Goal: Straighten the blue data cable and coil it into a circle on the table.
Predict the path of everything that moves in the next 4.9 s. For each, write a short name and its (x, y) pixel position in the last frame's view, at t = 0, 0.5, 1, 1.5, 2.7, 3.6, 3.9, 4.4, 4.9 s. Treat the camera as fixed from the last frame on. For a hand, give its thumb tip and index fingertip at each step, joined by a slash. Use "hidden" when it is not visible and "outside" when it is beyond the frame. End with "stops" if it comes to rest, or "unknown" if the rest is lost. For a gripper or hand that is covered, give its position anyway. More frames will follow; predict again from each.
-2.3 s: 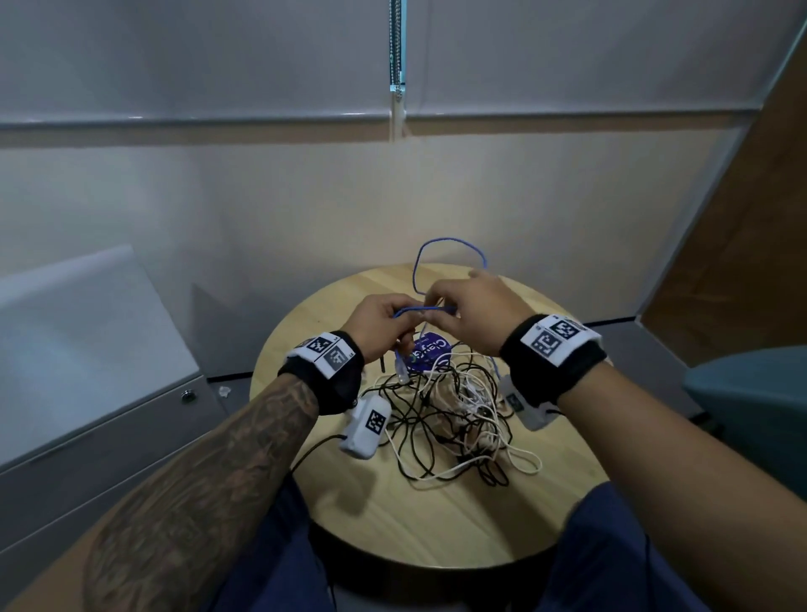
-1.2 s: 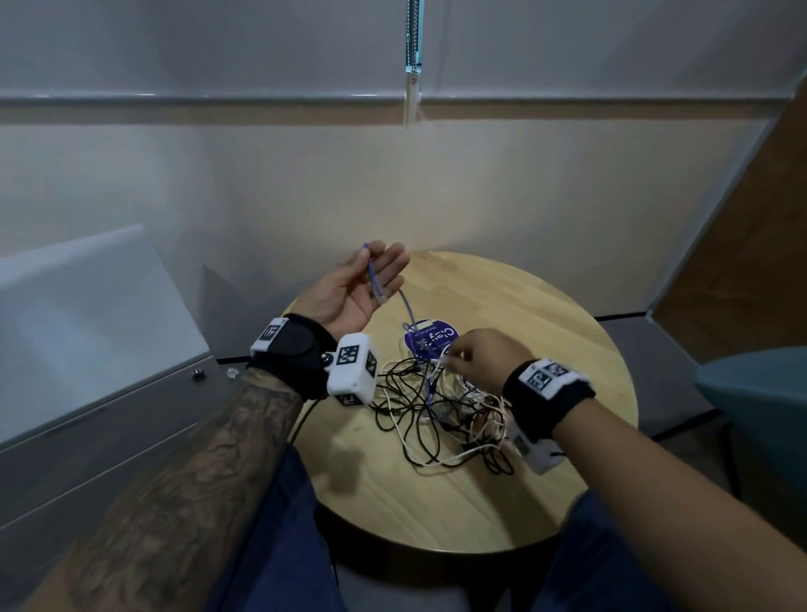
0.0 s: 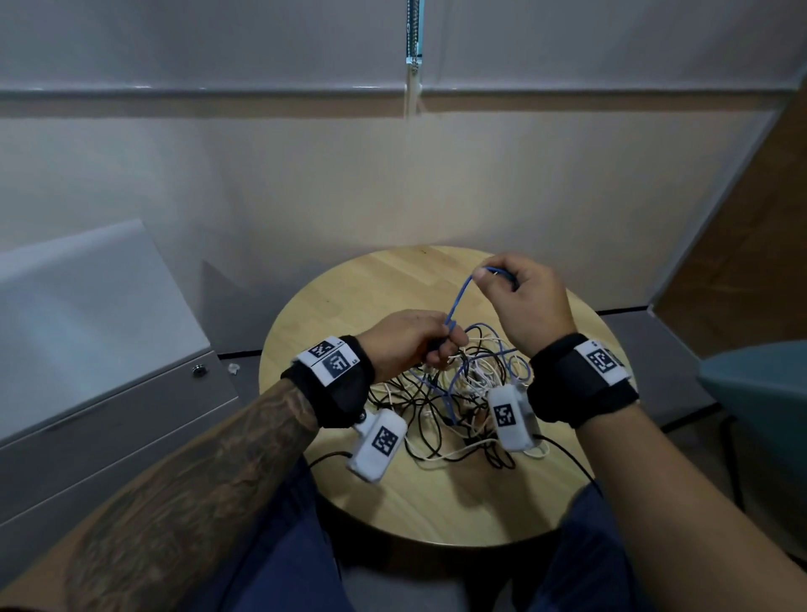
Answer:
blue data cable: (458, 303) (408, 300) (450, 309) (397, 291) (399, 289) (425, 291) (388, 257) (388, 272) (419, 287)
left hand: (443, 329)/(462, 341) (401, 268)/(411, 264) (441, 305)/(458, 327) (382, 266)/(396, 260) (386, 267)/(401, 264) (415, 275)/(433, 289) (374, 235)/(392, 230) (395, 275)/(405, 281) (410, 266)/(416, 293)
right hand: (478, 269)/(477, 275) (425, 353)/(414, 359) (462, 285)/(460, 293) (416, 362)/(403, 361) (413, 349)/(409, 339) (447, 275)/(441, 285) (426, 334)/(416, 342) (418, 334)/(409, 328) (447, 279)/(444, 283)

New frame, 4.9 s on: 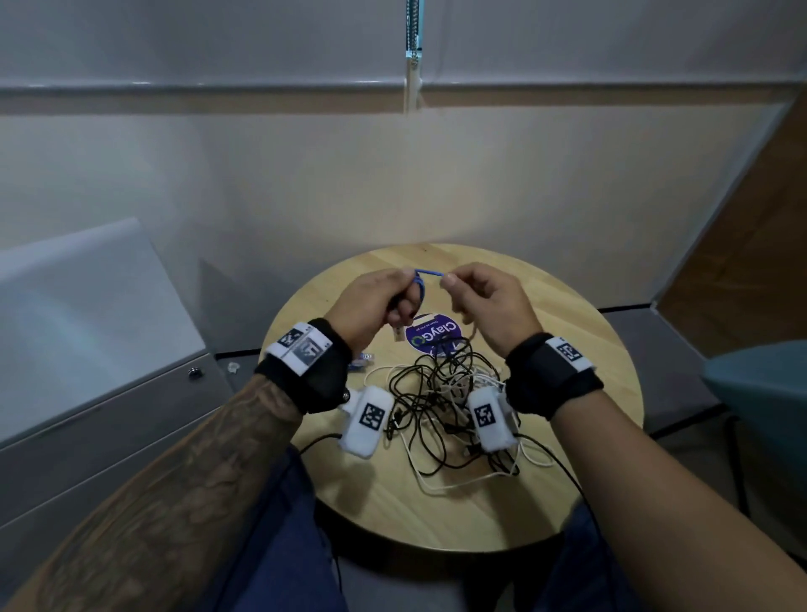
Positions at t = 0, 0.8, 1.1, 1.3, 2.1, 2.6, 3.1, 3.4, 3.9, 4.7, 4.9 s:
blue data cable: (417, 289) (352, 247) (355, 248) (404, 300) (357, 222) (316, 191) (360, 201) (390, 200) (419, 253) (357, 282) (408, 315)
left hand: (408, 267)/(415, 296) (337, 233)/(345, 217) (356, 247)/(367, 244) (414, 309)/(406, 325) (340, 213)/(347, 235) (289, 180)/(301, 197) (333, 177)/(343, 200) (328, 197)/(337, 221) (373, 244)/(373, 268) (358, 272)/(371, 274) (402, 308)/(415, 325)
right hand: (447, 281)/(444, 285) (455, 328)/(449, 337) (430, 339)/(423, 343) (438, 319)/(431, 323) (461, 374)/(458, 347) (477, 380)/(478, 378) (400, 336)/(394, 340) (474, 219)/(461, 220) (497, 217)/(480, 218) (395, 361)/(398, 364) (434, 287)/(430, 290)

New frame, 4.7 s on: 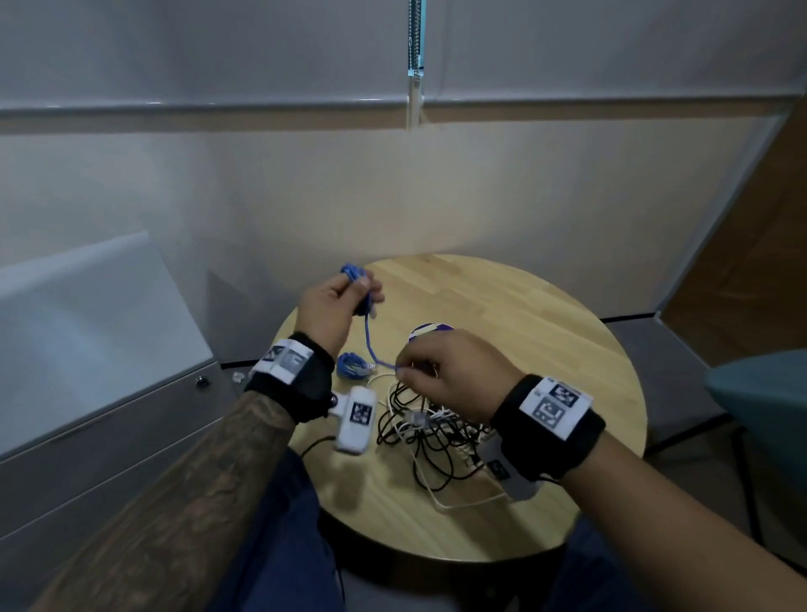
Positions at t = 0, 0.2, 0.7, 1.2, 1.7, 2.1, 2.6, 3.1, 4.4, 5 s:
blue data cable: (361, 291) (410, 324) (398, 290) (378, 302) (423, 347) (419, 356) (377, 339) (410, 360) (438, 406) (406, 353)
left hand: (362, 282)/(374, 284) (405, 317)/(417, 334) (383, 272)/(393, 273) (367, 274)/(367, 290) (415, 321)/(407, 343) (413, 336)/(413, 352) (366, 317)/(360, 332) (398, 337)/(390, 357) (442, 375)/(432, 390) (397, 331)/(408, 339)
right hand: (398, 369)/(401, 372) (435, 297)/(431, 299) (437, 337)/(426, 335) (415, 366)/(415, 358) (423, 358)/(425, 342) (424, 364)/(427, 355) (446, 380)/(446, 376) (447, 350)/(450, 344) (508, 296)/(504, 303) (462, 350)/(457, 342)

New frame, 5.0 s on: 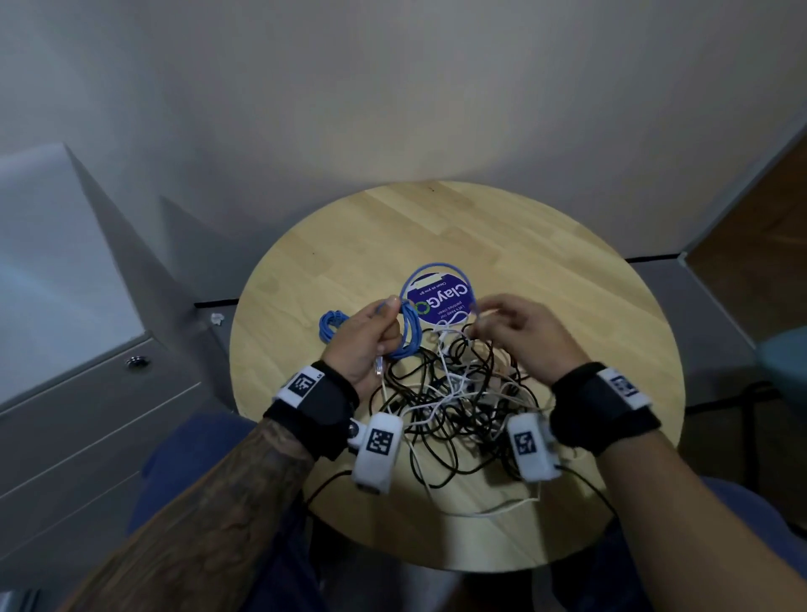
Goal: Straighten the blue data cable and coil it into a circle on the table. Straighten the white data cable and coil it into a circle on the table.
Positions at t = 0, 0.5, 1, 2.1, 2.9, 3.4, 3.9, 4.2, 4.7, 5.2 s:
blue data cable: (406, 328) (426, 348) (423, 349) (437, 350) (441, 368) (425, 336) (423, 329) (390, 308) (291, 315) (306, 361)
left hand: (394, 299)/(408, 309) (413, 315)/(419, 330) (414, 309)/(422, 327) (432, 325)/(445, 328) (440, 350)/(456, 347) (412, 317)/(431, 315) (410, 319)/(420, 311) (376, 284)/(382, 287) (282, 294)/(281, 302) (295, 324)/(286, 340)
right hand: (478, 326)/(473, 316) (444, 327)/(446, 328) (438, 344)/(442, 320) (457, 303)/(453, 317) (516, 266)/(510, 282) (446, 334)/(442, 327) (417, 339)/(415, 335) (418, 323)/(423, 346) (448, 395)/(426, 389) (468, 333)/(458, 332)

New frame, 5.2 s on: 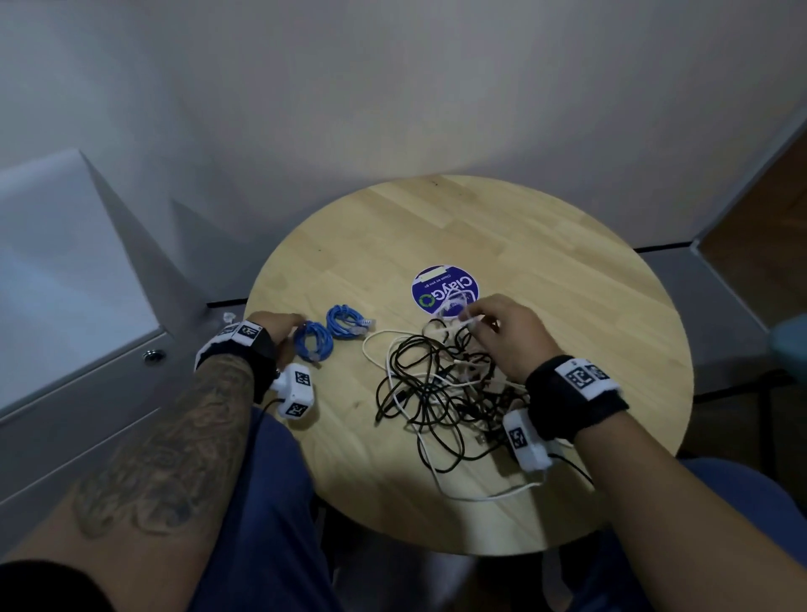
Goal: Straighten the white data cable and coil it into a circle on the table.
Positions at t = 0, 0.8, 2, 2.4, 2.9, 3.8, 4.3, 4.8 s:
white data cable: (459, 315) (524, 170) (537, 197) (468, 249) (455, 231) (494, 283) (460, 263) (411, 244)
left hand: (302, 318)/(293, 334) (453, 250)/(460, 256) (407, 206)/(423, 205) (423, 232)/(439, 252) (447, 248)/(465, 256) (467, 281)/(467, 313) (408, 265)/(386, 293) (303, 235)/(288, 262)
right hand: (470, 322)/(461, 321) (563, 135)/(554, 126) (623, 148)/(611, 143) (479, 282)/(467, 266) (487, 240)/(485, 247) (472, 289)/(501, 292) (498, 291)/(519, 286) (508, 268)/(530, 260)

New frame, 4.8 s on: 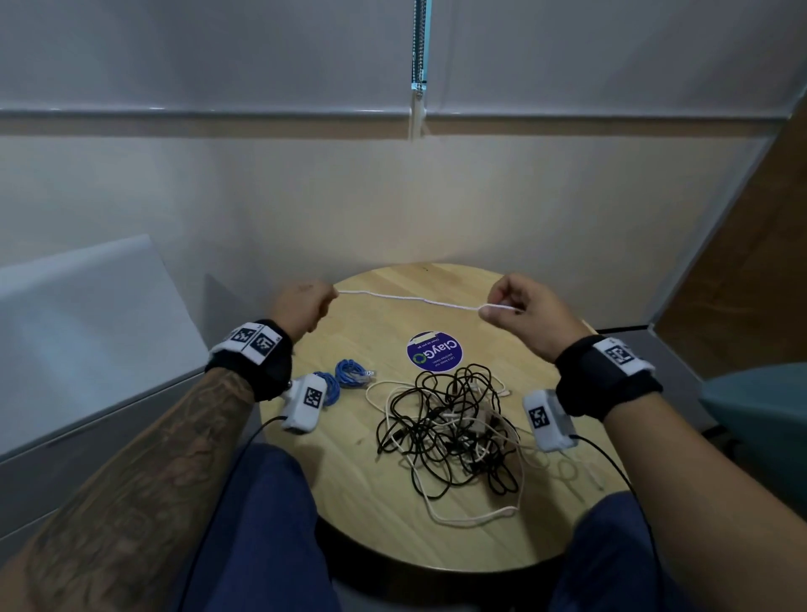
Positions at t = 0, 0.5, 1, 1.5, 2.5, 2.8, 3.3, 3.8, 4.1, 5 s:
white data cable: (411, 299) (463, 312) (379, 283) (400, 305) (409, 317) (433, 323) (370, 325) (426, 334) (394, 320) (431, 366)
left hand: (336, 292)/(326, 307) (404, 349)/(388, 367) (360, 255)/(371, 248) (399, 301)/(411, 298) (406, 313)/(417, 313) (426, 321)/(443, 337) (356, 294)/(371, 296) (423, 328)/(419, 360) (384, 286)/(373, 310) (438, 345)/(441, 372)
right hand: (477, 314)/(491, 309) (531, 265)/(539, 293) (450, 353)/(472, 374) (449, 320)/(453, 330) (452, 313)/(439, 311) (469, 289)/(465, 285) (410, 374)/(410, 385) (455, 311)/(452, 310) (447, 332)/(444, 350) (445, 325)/(451, 320)

